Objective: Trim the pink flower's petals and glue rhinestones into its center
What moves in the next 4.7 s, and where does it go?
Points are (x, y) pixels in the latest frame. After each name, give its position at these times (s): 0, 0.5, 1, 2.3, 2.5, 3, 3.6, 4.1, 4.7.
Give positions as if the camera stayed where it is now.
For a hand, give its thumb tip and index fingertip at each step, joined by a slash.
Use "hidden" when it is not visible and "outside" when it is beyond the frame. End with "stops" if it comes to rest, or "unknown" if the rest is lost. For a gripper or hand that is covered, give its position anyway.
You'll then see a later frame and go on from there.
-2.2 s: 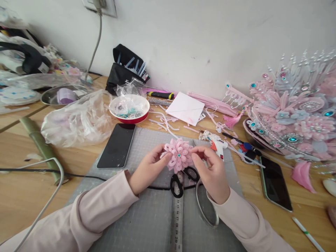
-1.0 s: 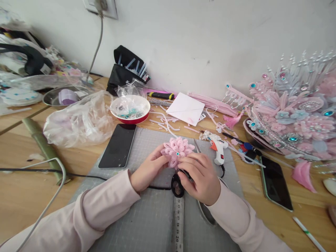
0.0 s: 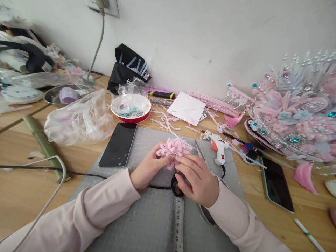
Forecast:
pink pipe-cleaner flower with blue rhinestone: (175, 151) (172, 151) (171, 151) (177, 161) (177, 160) (168, 148) (171, 149) (177, 155) (176, 155)
left hand: (176, 155)/(174, 146) (174, 154)/(173, 147) (175, 152)/(173, 149) (176, 169)/(179, 161) (177, 166)/(178, 159) (170, 147)/(170, 144) (171, 149)/(171, 144) (182, 167)/(180, 156) (179, 157)/(176, 151)
right hand: (178, 175)/(174, 169) (176, 177)/(171, 169) (175, 180)/(170, 171) (179, 172)/(175, 165) (184, 168)/(179, 170) (183, 171)/(183, 177) (184, 170)/(179, 170) (184, 164)/(182, 160) (193, 165)/(189, 172)

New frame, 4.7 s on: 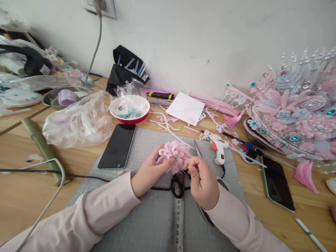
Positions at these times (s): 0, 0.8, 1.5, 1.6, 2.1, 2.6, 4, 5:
pink pipe-cleaner flower with blue rhinestone: (175, 155) (173, 153) (174, 154) (174, 153) (179, 164) (181, 171) (181, 174) (179, 152)
left hand: (178, 158)/(175, 152) (173, 151)/(172, 146) (175, 154)/(172, 145) (175, 155)/(173, 145) (181, 167)/(177, 160) (182, 171)/(179, 165) (183, 171)/(180, 170) (172, 151)/(179, 153)
right hand: (192, 165)/(188, 173) (187, 173)/(176, 171) (203, 156)/(197, 151) (210, 151)/(204, 148) (194, 157)/(192, 158) (195, 156)/(194, 159) (206, 146)/(206, 159) (198, 150)/(195, 140)

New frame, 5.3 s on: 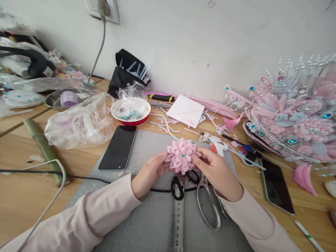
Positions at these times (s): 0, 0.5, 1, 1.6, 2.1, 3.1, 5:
pink pipe-cleaner flower with blue rhinestone: (182, 156) (184, 160) (184, 162) (182, 170) (179, 179) (179, 180) (168, 151)
large silver scissors: (208, 184) (208, 184) (208, 184) (208, 184) (208, 184) (208, 184) (223, 179)
left hand: (172, 153)/(180, 156) (176, 156)/(175, 162) (172, 156)/(170, 164) (176, 159)/(166, 167) (178, 161)/(171, 166) (176, 158)/(169, 169) (171, 152)/(166, 145)
right hand: (191, 156)/(187, 154) (194, 157)/(191, 159) (195, 159)/(191, 161) (192, 164)/(188, 168) (188, 169)/(187, 175) (186, 169)/(185, 174) (230, 185)/(215, 195)

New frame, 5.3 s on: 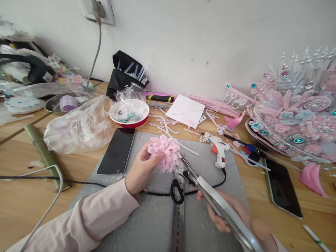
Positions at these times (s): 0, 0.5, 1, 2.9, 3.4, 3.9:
pink pipe-cleaner flower with blue rhinestone: (165, 153) (164, 151) (161, 149) (164, 152) (163, 152) (156, 144)
large silver scissors: (211, 194) (222, 178) (217, 185) (209, 194) (209, 193) hidden
left hand: (165, 152)/(163, 143) (163, 150)/(161, 144) (160, 148)/(159, 141) (164, 151)/(162, 144) (162, 150)/(161, 144) (154, 143)/(154, 137)
right hand: (227, 202)/(199, 202) (277, 226)/(208, 194) (236, 194)/(200, 192) (217, 233)/(193, 194) (211, 209)/(195, 196) unknown

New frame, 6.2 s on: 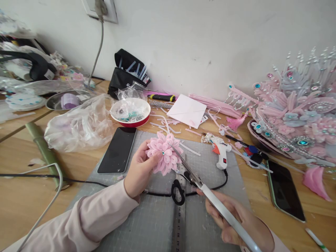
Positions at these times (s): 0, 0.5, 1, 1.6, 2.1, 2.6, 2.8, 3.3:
pink pipe-cleaner flower with blue rhinestone: (164, 153) (161, 150) (166, 156) (166, 154) (158, 147) (156, 146) (155, 145) (154, 143)
left hand: (162, 152)/(161, 144) (159, 148)/(157, 141) (165, 155)/(162, 148) (164, 153)/(161, 145) (157, 146)/(155, 140) (154, 144)/(153, 138) stops
right hand: (225, 246)/(202, 207) outside/(199, 197) outside/(196, 198) outside/(198, 200) (231, 249)/(210, 218) (223, 237)/(199, 196) (221, 236)/(199, 200) (225, 232)/(202, 207)

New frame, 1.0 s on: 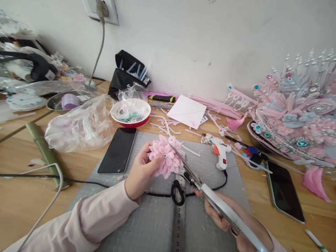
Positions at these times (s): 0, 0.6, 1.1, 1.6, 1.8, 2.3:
pink pipe-cleaner flower with blue rhinestone: (166, 156) (166, 155) (158, 148) (156, 146) (156, 145) (154, 143)
left hand: (165, 155)/(162, 148) (164, 153)/(162, 146) (158, 147)/(156, 141) (154, 145)/(153, 138) stops
right hand: outside/(196, 199) outside/(198, 200) (231, 250)/(210, 219) (222, 237)/(198, 196) (221, 236)/(198, 200) (225, 233)/(201, 207)

